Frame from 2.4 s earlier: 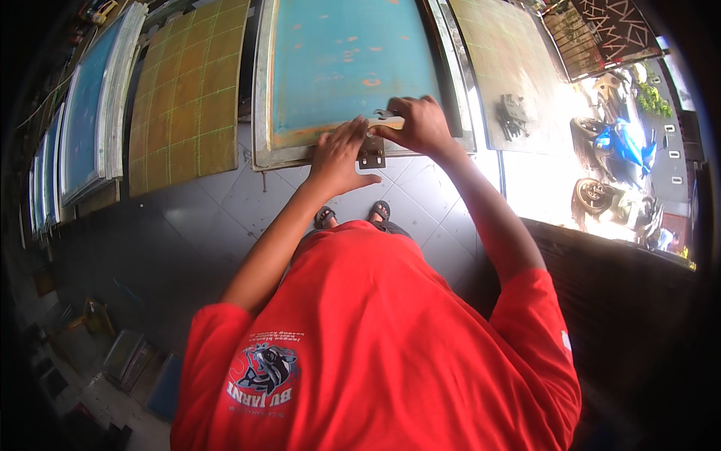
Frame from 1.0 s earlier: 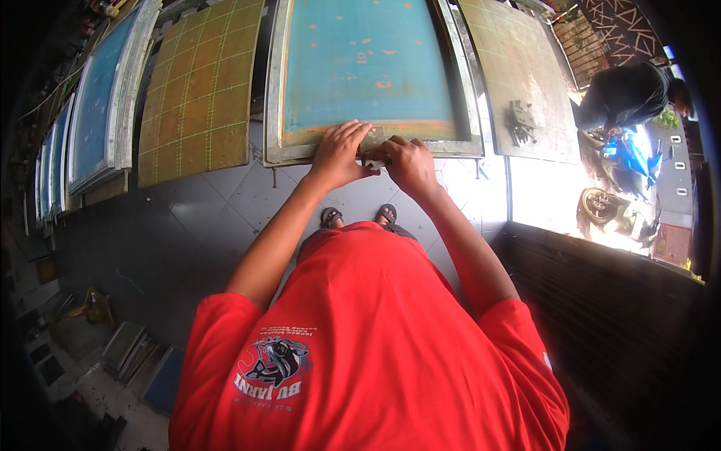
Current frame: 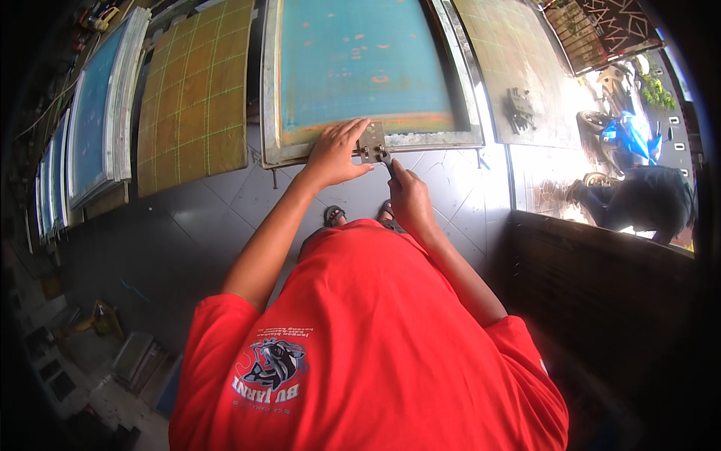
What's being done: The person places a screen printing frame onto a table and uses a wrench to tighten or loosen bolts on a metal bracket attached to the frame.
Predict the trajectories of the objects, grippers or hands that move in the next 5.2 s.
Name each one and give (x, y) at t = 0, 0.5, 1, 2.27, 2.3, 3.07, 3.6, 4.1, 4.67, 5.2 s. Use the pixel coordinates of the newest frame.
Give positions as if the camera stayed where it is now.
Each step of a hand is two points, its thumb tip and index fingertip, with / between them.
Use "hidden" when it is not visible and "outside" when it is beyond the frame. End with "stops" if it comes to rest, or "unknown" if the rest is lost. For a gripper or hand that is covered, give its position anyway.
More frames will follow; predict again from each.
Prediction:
small metal wrench: (390, 166) (394, 160) (393, 118) (393, 117) (394, 110) (376, 165) (383, 144) (391, 139) (378, 158) (393, 152)
left hand: (369, 166)/(367, 119) (368, 166)/(369, 120) (369, 164)/(369, 120) (368, 165)/(370, 119) (368, 165)/(370, 119) (367, 167)/(368, 121) (367, 166)/(368, 122) (370, 162)/(367, 133) (363, 155)/(363, 145) (364, 152)/(363, 146)
right hand: (395, 182)/(394, 161) (400, 171)/(393, 154) (405, 123)/(391, 120) (401, 118)/(386, 129) (398, 113)/(383, 124) (378, 181)/(378, 159) (401, 144)/(383, 144) (379, 145)/(397, 133) (391, 152)/(377, 147) (394, 155)/(385, 143)

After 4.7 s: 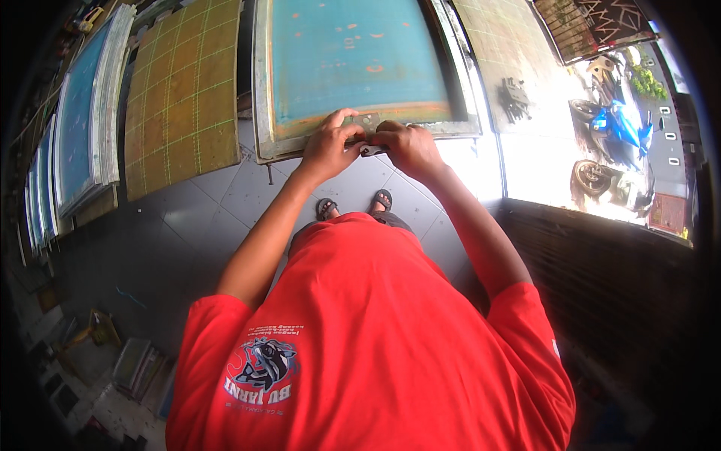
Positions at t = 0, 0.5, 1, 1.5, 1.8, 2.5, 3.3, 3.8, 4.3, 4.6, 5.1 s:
small metal wrench: (376, 149) (391, 143) (390, 137) (368, 141) (369, 146) (499, 121) (381, 135) (392, 136) (408, 120) (388, 144) (374, 134)
left hand: (361, 146)/(360, 136) (362, 143)/(360, 137) (352, 132)/(352, 130) (338, 107)/(339, 117) (319, 108)/(323, 107) (371, 160)/(365, 111) (366, 159)/(355, 111) (367, 158)/(358, 111) (372, 158)/(370, 110) stops
right hand: (389, 143)/(375, 138) (392, 146)/(383, 134) (390, 142)/(385, 131) (368, 148)/(369, 137) (375, 148)/(364, 134) (485, 120)/(495, 114) (396, 148)/(392, 138) (401, 150)/(400, 138) (420, 134)/(419, 126) (405, 155)/(404, 145) (380, 144)/(383, 139)

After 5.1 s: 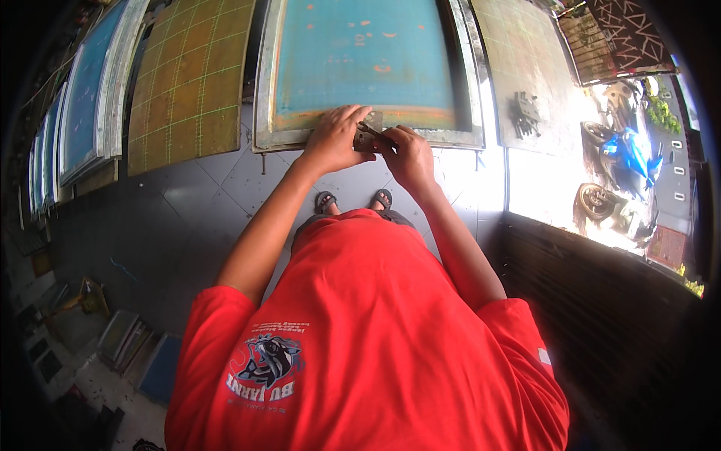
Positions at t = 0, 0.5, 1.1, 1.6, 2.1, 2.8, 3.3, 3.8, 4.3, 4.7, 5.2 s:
small metal wrench: (375, 133) (376, 134) (389, 131) (408, 130) (408, 130) (393, 139) (409, 140) (396, 140) (410, 111) stops
metal bracket plate with bolts: (368, 133) (367, 134) (370, 135) (369, 134) (375, 134) (368, 133) (367, 133) (368, 133) (368, 133) (381, 132) (316, 132)
left hand: (371, 156)/(369, 108) (371, 158)/(370, 110) (372, 155)/(369, 111) (372, 158)/(367, 111) (374, 159)/(373, 111) (369, 158)/(367, 108) (369, 157)/(367, 107) (370, 158)/(369, 108) (371, 155)/(369, 109) (384, 156)/(382, 109) (322, 153)/(319, 108)
right hand: (380, 144)/(384, 139) (382, 142)/(383, 135) (390, 141)/(392, 131) (408, 139)/(411, 132) (407, 139)/(412, 130) (408, 151)/(406, 142) (409, 154)/(411, 151) (410, 155)/(412, 150) (417, 122)/(420, 116) stops

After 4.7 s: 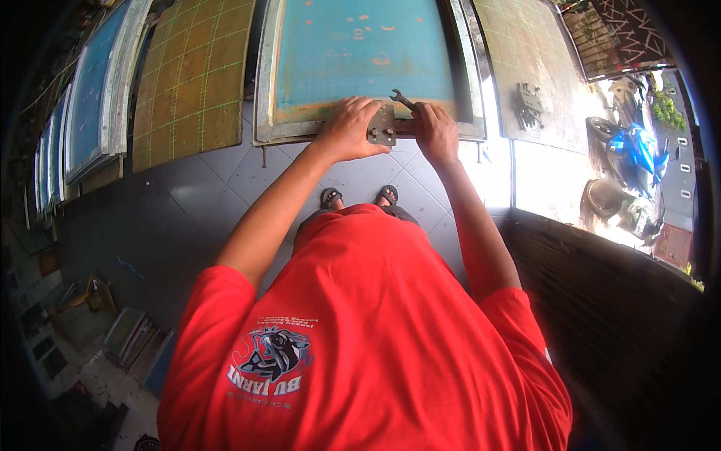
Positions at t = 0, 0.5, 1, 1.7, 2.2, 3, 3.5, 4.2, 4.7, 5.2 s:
small metal wrench: (406, 103) (405, 102) (412, 103) (413, 102) (268, 132) (262, 133) (279, 104) (272, 101) (275, 104) (277, 107)
metal bracket plate with bolts: (381, 125) (317, 126) (277, 131) (268, 132) (264, 132) (269, 135) (272, 129) stops
left hand: (384, 149)/(381, 102) (322, 147)/(319, 102) (282, 152)/(279, 108) (275, 156)/(266, 111) (280, 152)/(249, 108) (284, 150)/(243, 116) (283, 151)/(252, 112) (273, 148)/(259, 130) (255, 136)/(249, 132) (253, 126)/(252, 127)
right hand: (415, 114)/(418, 109) (412, 115)/(419, 109) (417, 114)/(422, 110) (418, 113)/(424, 110) (277, 143)/(277, 129) (269, 138)/(263, 128) (273, 117)/(275, 103) (273, 115)/(275, 106) (276, 114)/(284, 106) (284, 118)/(294, 112)

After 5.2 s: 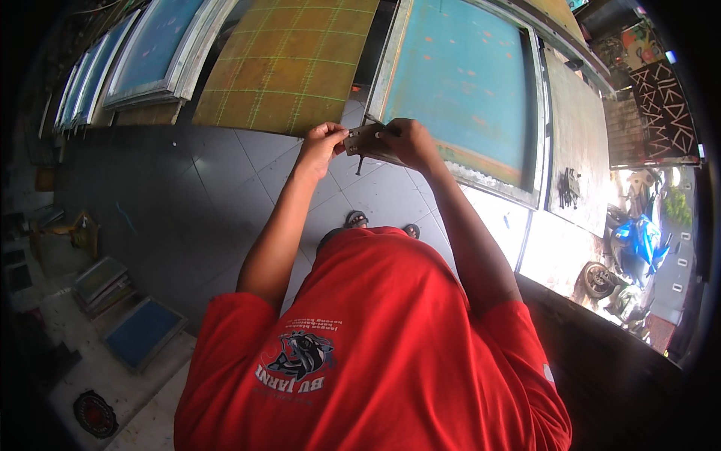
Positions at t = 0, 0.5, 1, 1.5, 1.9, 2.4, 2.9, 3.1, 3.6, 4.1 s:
small metal wrench: (376, 122) (410, 123) (585, 212) (571, 215) (557, 218) (539, 221) (537, 218) (537, 215) (535, 213) (532, 211)
metal bracket plate with bolts: (365, 141) (383, 137) (570, 195) (565, 179) (563, 173) (568, 177) stops
left hand: (346, 130)/(344, 130) (332, 108)/(335, 116) (300, 196)/(300, 215) (306, 212)/(310, 217) (322, 216)/(322, 215) (312, 174)/(322, 183) (342, 152)/(347, 158) (346, 153)/(349, 159) (428, 178)/(425, 154) (522, 210)/(530, 199)
right hand: (382, 134)/(389, 132) (408, 137)/(403, 142) (574, 207)/(571, 206) (559, 181)/(564, 185) (561, 179)/(570, 183) (545, 223)/(537, 219) (546, 226)/(542, 222) (548, 223)/(545, 218) (546, 221)/(544, 216) (542, 221)/(541, 214)

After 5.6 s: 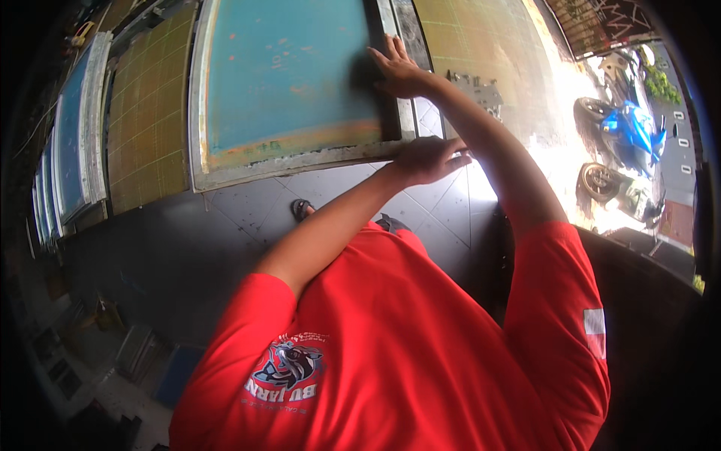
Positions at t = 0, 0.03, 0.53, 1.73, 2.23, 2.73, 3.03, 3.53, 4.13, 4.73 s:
small metal wrench: (460, 153) (462, 154) (397, 140) (190, 187) (327, 161) (422, 139) (430, 146) (375, 155) (398, 161) (397, 178)
left hand: (468, 160)/(460, 149) (468, 160)/(460, 150) (408, 129)/(394, 157) (197, 177)/(196, 186) (326, 153)/(339, 158) (435, 147)/(438, 141) (438, 152)/(440, 147) (363, 155)/(362, 147) (382, 165)/(382, 156) (384, 180)/(386, 174)
right hand: (376, 83)/(369, 48) (378, 82)/(367, 48) (386, 78)/(360, 48) (414, 170)/(404, 177) (420, 189)/(406, 185) (416, 182)/(406, 178) (410, 177)/(398, 177) (408, 172)/(393, 177) (407, 172)/(397, 178) (420, 180)/(404, 182)

